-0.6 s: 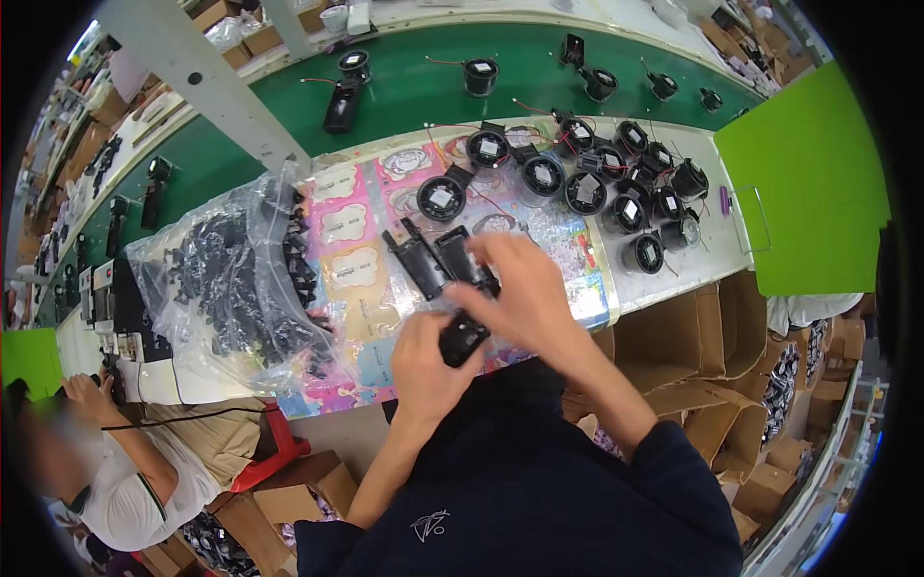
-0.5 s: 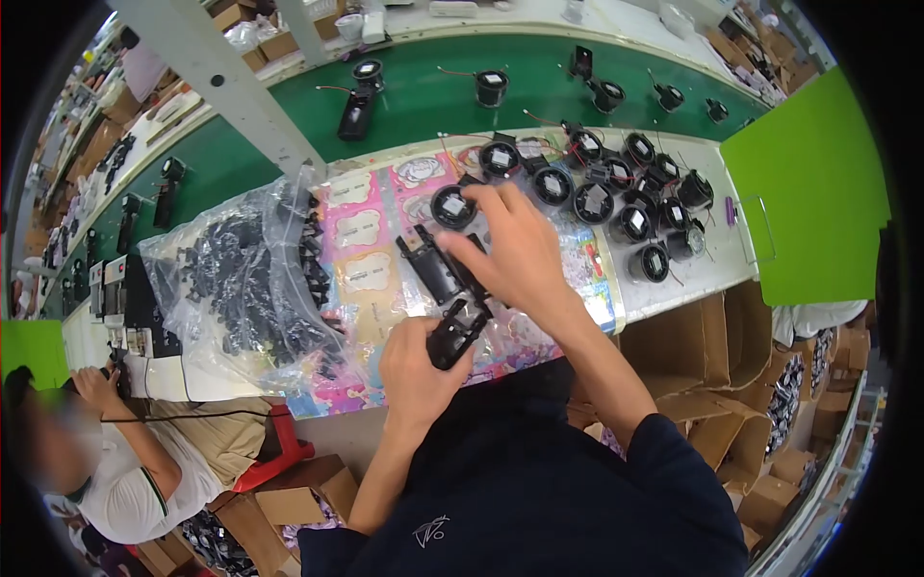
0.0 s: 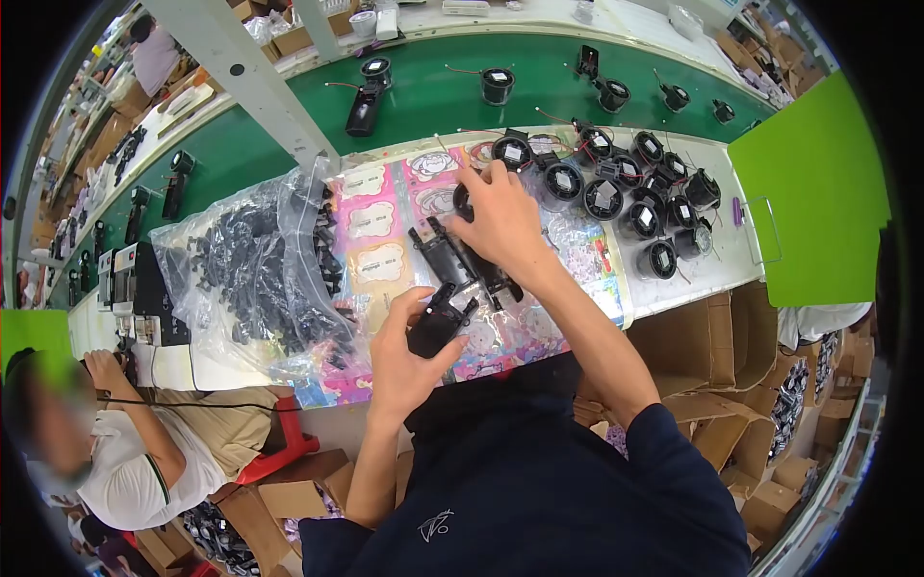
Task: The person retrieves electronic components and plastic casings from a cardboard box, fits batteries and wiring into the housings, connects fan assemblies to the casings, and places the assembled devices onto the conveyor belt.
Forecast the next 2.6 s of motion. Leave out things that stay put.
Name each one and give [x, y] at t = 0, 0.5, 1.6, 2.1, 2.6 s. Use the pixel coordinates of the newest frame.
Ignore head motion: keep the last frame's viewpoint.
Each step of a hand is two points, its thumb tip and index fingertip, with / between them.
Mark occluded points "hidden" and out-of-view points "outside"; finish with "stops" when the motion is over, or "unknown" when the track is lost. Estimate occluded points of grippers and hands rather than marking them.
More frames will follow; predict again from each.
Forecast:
black rectangular plastic casing: [439, 322] [441, 313] [449, 242] [412, 110] [399, 110]
round black fan assembly with red wire: [469, 202] [534, 294] [490, 209] [414, 72] [406, 68]
left hand: [463, 342]/[427, 292] [446, 348]/[438, 284] [463, 248]/[459, 223] [402, 93]/[389, 98] [478, 97]/[467, 75]
right hand: [453, 222]/[468, 179] [548, 320]/[507, 298] [540, 265]/[543, 234] [546, 265]/[552, 250] [548, 254]/[559, 232]

